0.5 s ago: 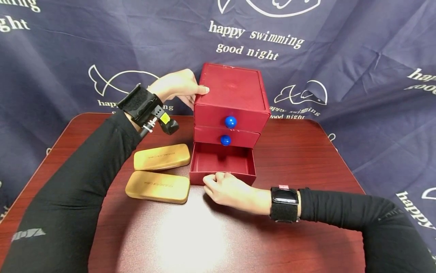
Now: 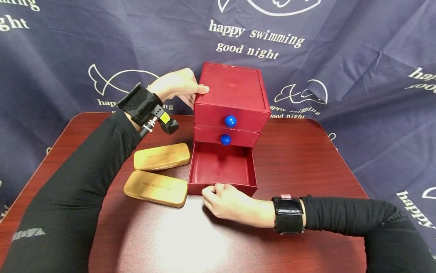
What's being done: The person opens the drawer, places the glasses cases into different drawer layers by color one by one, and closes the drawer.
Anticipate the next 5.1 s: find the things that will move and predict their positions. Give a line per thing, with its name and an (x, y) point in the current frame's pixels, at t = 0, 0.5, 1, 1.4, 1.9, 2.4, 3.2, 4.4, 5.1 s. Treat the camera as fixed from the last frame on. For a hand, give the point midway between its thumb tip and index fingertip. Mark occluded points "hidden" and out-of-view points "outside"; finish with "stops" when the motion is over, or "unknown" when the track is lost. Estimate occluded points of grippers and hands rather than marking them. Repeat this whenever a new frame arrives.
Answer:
yellow glasses case: (156, 188) (156, 188) (156, 188) (156, 188) (156, 188) (156, 188) (160, 190) (165, 181) (211, 145)
left hand: (201, 95) (201, 95) (201, 95) (201, 94) (192, 82) (176, 113) (165, 190) (163, 187) (197, 152)
right hand: (211, 196) (211, 204) (212, 204) (213, 207) (227, 125) (258, 84) (266, 97) stops

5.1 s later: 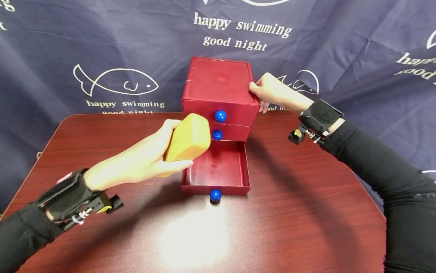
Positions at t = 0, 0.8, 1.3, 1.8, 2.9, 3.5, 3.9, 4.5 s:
yellow glasses case: (183, 145) (221, 154) (216, 161) (215, 160) (213, 158) stops
left hand: (185, 149) (225, 159) (220, 167) (220, 167) (219, 161) (219, 157) (214, 163) (184, 151)

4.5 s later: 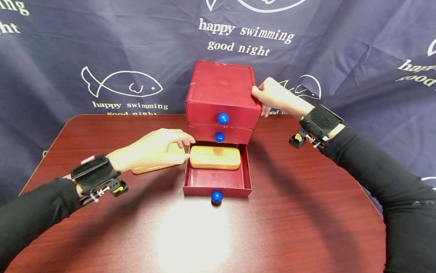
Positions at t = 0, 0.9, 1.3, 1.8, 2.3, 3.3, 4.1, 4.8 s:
yellow glasses case: (158, 159) (157, 157) (158, 157) (160, 156) (156, 150) (197, 168) (210, 171) (215, 173)
left hand: (187, 152) (154, 159) (154, 162) (153, 162) (148, 156) (188, 169) (203, 178) (208, 177)

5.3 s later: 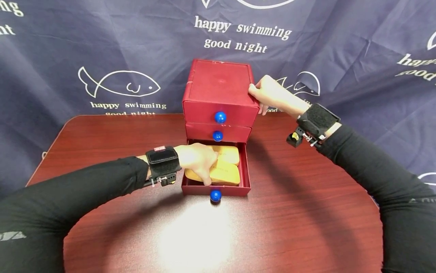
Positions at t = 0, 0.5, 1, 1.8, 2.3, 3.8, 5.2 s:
left hand: (206, 176) (208, 176) (206, 180) (205, 176) (204, 179) (220, 202) (217, 186)

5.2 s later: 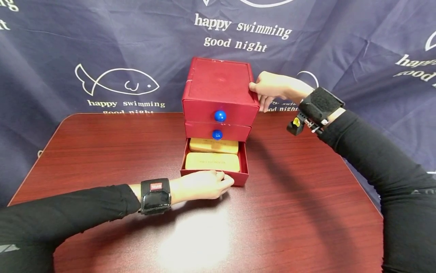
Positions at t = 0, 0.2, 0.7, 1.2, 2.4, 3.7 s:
red drawer with blue knob: (215, 164) (214, 161) (215, 156) (216, 151) (216, 147) (215, 146)
left hand: (217, 185) (216, 180) (217, 166) (221, 158) (221, 146) (222, 147)

